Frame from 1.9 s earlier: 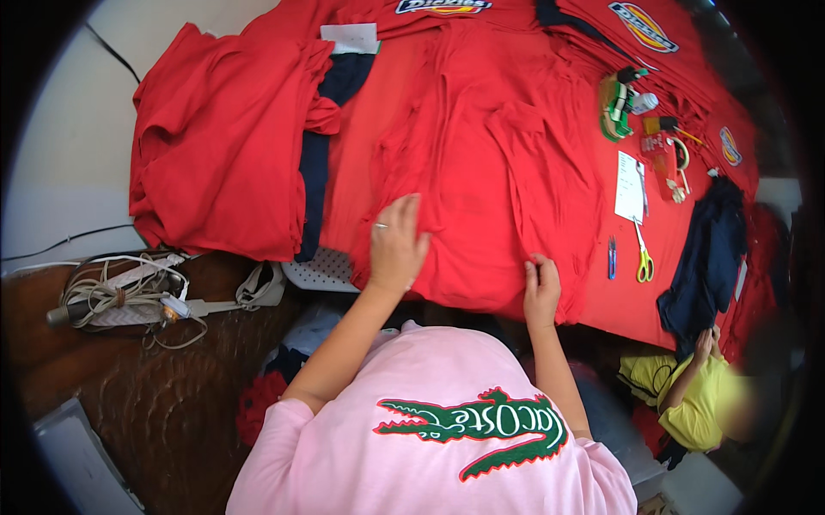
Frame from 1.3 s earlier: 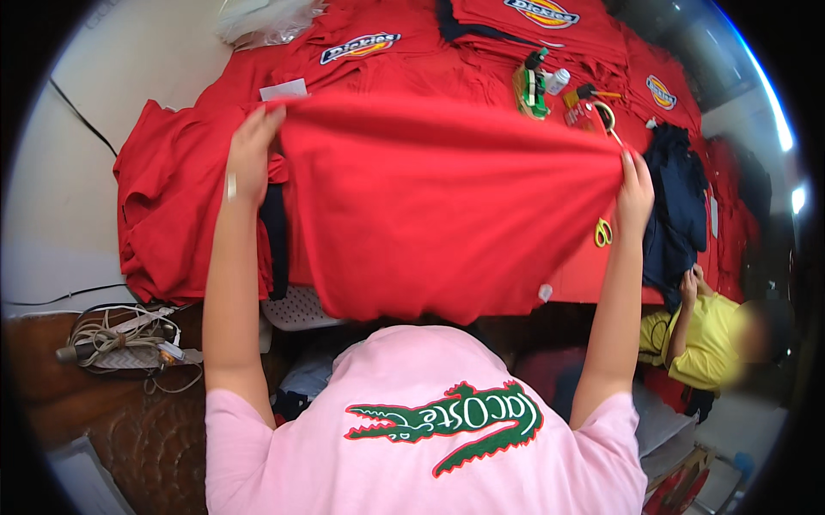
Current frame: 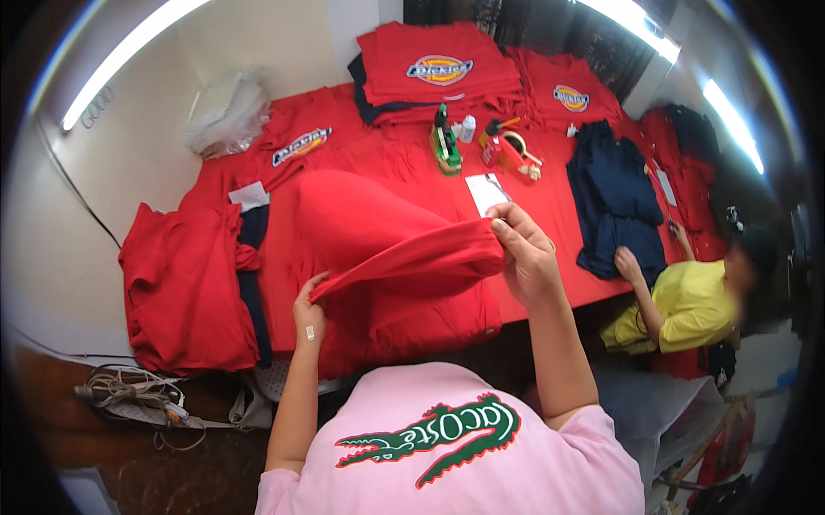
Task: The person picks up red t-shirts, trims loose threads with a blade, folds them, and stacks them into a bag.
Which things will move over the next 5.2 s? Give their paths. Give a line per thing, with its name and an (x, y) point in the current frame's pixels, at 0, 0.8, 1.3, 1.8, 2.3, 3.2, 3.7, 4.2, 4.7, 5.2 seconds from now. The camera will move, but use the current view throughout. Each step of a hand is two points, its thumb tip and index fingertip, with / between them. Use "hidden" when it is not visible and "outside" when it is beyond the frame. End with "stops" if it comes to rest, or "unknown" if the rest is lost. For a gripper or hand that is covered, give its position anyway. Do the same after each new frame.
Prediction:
red Dickies t-shirt: (400, 257) (402, 296) (417, 292) (474, 301) (410, 207) (365, 98) (371, 239) (375, 241) (372, 237) (359, 253)
left hand: (327, 291)/(329, 273) (374, 311)/(318, 268) (395, 336)/(363, 290) (356, 405)/(327, 377) (234, 340)/(217, 329) (110, 197)/(108, 171) (300, 352)/(300, 343) (342, 320)/(341, 313) (298, 271)/(305, 263) (272, 369)/(276, 358)
right hand: (491, 225)/(484, 220) (433, 291)/(409, 291) (514, 259)/(482, 239) (607, 194)/(597, 196) (606, 170)/(595, 155) (650, 53)/(636, 26) (493, 305)/(489, 303) (484, 296)/(480, 281) (484, 250)/(471, 240) (494, 323)/(493, 322)

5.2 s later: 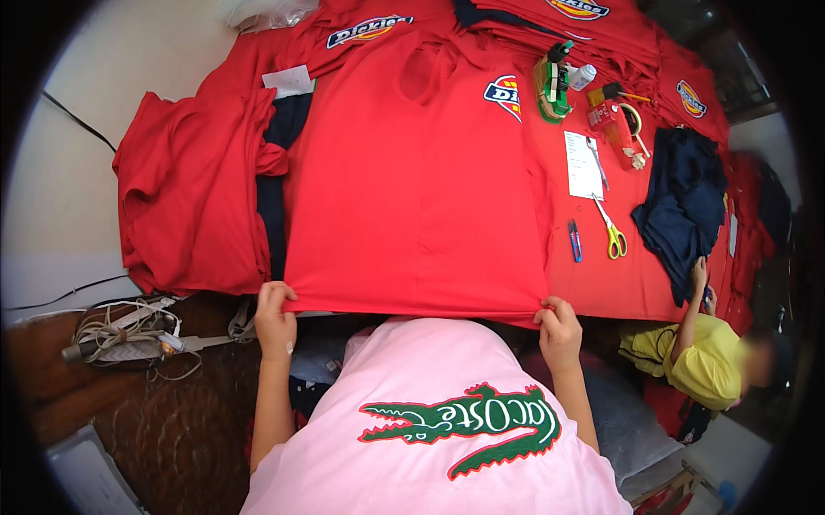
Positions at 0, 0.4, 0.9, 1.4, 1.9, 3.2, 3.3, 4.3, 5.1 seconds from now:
red Dickies t-shirt: (419, 187) (425, 187) (430, 186) (445, 189) (441, 176) (461, 192) (469, 194) (444, 187) (432, 185)
blue thread snips: (575, 241) (575, 241) (575, 241) (573, 237) (456, 191) (413, 277) (420, 278) (463, 232) (442, 230)
left hand: (283, 305)/(289, 295) (351, 259)/(354, 246) (382, 187)/(353, 154) (424, 135)/(420, 118) (433, 175)/(421, 168) (434, 217)/(423, 210) (436, 219)/(423, 213) (421, 219)/(416, 216) (405, 219)/(402, 226)
right hand: (545, 317)/(544, 317) (503, 262)/(506, 238) (496, 219)/(511, 190) (572, 243)/(578, 236) (451, 201)/(459, 190) (417, 276)/(414, 263) (422, 279)/(417, 265) (459, 237)/(467, 226) (432, 234)/(432, 230)

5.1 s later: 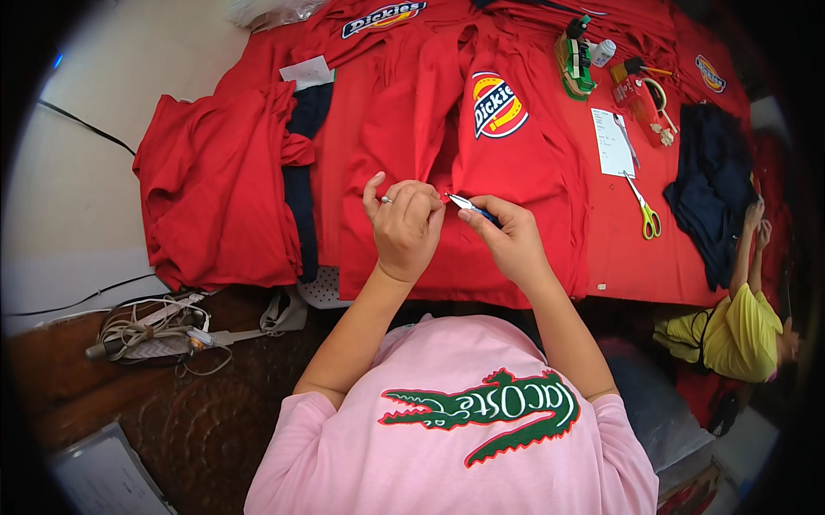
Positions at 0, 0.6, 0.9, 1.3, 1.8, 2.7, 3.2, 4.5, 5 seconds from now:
red Dickies t-shirt: (462, 167) (464, 176) (459, 187) (459, 187) (458, 195) (463, 226) (474, 197) (499, 171) (509, 143)
blue thread snips: (474, 210) (517, 198) (602, 217) (604, 227) stops
left hand: (436, 201)/(433, 207) (419, 163)/(412, 157) (345, 216)/(333, 216) (352, 283)/(344, 283) (365, 288)/(377, 283) (428, 318)/(440, 315) (431, 298)/(442, 296) (528, 216)/(534, 205) (509, 207)/(514, 196)
right hand: (464, 214)/(464, 211) (508, 196)/(509, 194) (597, 215)/(607, 214) (555, 202)/(563, 178) (490, 308)/(482, 292) (522, 330)/(521, 327) (522, 317)/(520, 311) (662, 119)/(661, 121) (671, 128)/(671, 122)

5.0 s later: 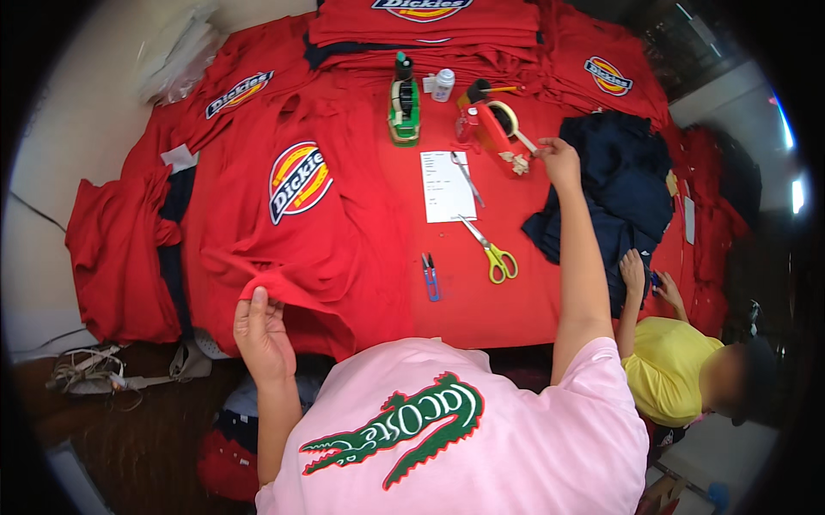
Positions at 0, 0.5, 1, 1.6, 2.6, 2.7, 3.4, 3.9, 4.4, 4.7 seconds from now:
red Dickies t-shirt: (284, 225) (284, 220) (266, 247) (237, 279) (204, 307) (195, 324) (284, 275) (156, 382) (158, 503) outside
small piece of masking tape: (531, 147) (526, 152) (483, 172) (233, 332) (174, 396) (188, 389) (286, 341) (201, 456) outside outside
left hand: (255, 294)/(261, 283) (239, 309)/(253, 294) (238, 329)/(249, 319) (214, 336)/(232, 324) (162, 399)/(172, 386) (167, 425)/(176, 413) (249, 306)/(235, 289) (83, 460)/(79, 441) unknown
right hand: (538, 150)/(539, 143) (535, 156)/(542, 149) (486, 174)/(486, 168) (235, 332)/(231, 324) (367, 247)/(364, 240) (368, 235)/(363, 230) (264, 157)/(265, 158) (249, 240)/(202, 217) (238, 449)/(211, 428) (192, 402)/(178, 375)

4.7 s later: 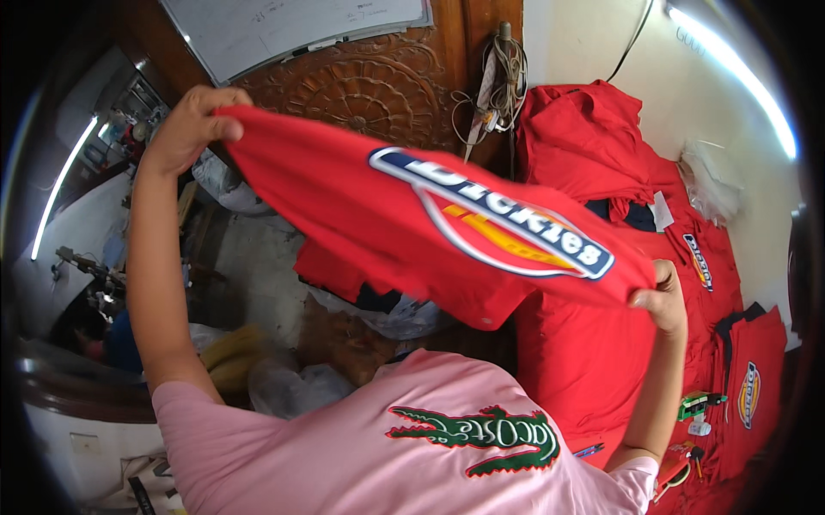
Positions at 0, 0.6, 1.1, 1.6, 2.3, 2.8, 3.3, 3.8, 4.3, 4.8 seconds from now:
red Dickies t-shirt: (445, 225) (250, 195) (212, 173) (148, 207) (165, 194) (201, 158) (303, 197) (347, 225) (387, 201) (387, 201)
red t-shirt: (586, 354) (586, 354) (586, 354) (586, 354) (586, 354) (586, 354) (586, 354) (586, 354) (586, 354) (599, 338)
small piece of masking tape: (486, 321) (375, 276) (348, 199) (299, 191) (248, 185) hidden hidden hidden hidden hidden
left hand: (238, 132)/(241, 129) (191, 155)/(197, 136) (214, 171)/(210, 145) (216, 182)/(219, 189) (226, 208)/(240, 198) (277, 164)/(287, 164) (341, 247)/(345, 226) (370, 232)/(370, 202) (556, 265)/(562, 252) (584, 249)/(580, 245)
right hand: (625, 302)/(631, 284) (512, 114)/(507, 92) (476, 114)/(472, 104) (349, 126)/(334, 118) (265, 250)/(287, 249) (271, 212)/(272, 208) (335, 318)/(335, 321) (511, 384)/(523, 381) (596, 423)/(600, 429) (595, 425)/(591, 428)

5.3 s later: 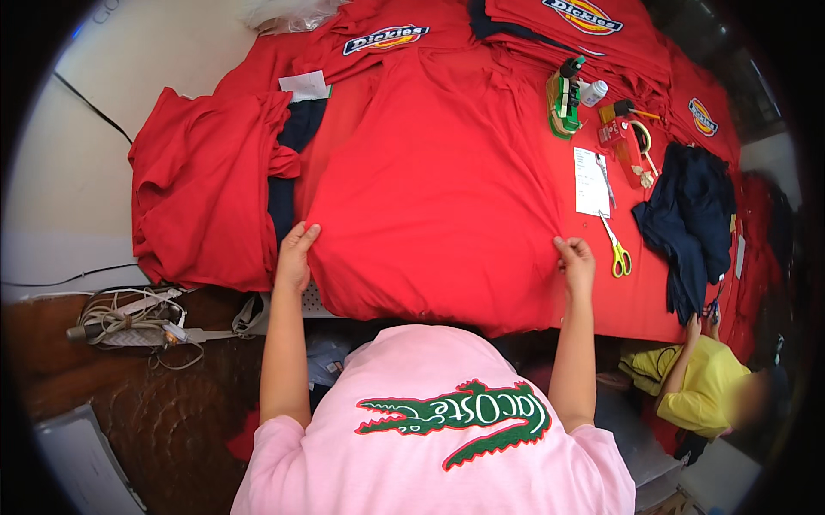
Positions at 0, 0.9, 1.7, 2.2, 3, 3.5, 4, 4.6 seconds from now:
red t-shirt: (436, 206) (412, 195) (421, 211) (449, 208) (433, 206) (421, 207) (435, 215) (434, 230)
left hand: (317, 224)/(324, 218) (434, 278)/(437, 240) (303, 222)/(309, 217) (323, 221)/(322, 210) (304, 275)/(312, 262) (322, 263)/(319, 252) (321, 351)/(338, 342) (336, 240)/(323, 228)
right hand: (559, 237)/(566, 244) (514, 282)/(504, 256) (566, 258)/(571, 243) (580, 258)/(581, 252) (564, 282)/(562, 278) (540, 277)/(541, 271) (528, 347)/(516, 337) (535, 269)/(546, 272)

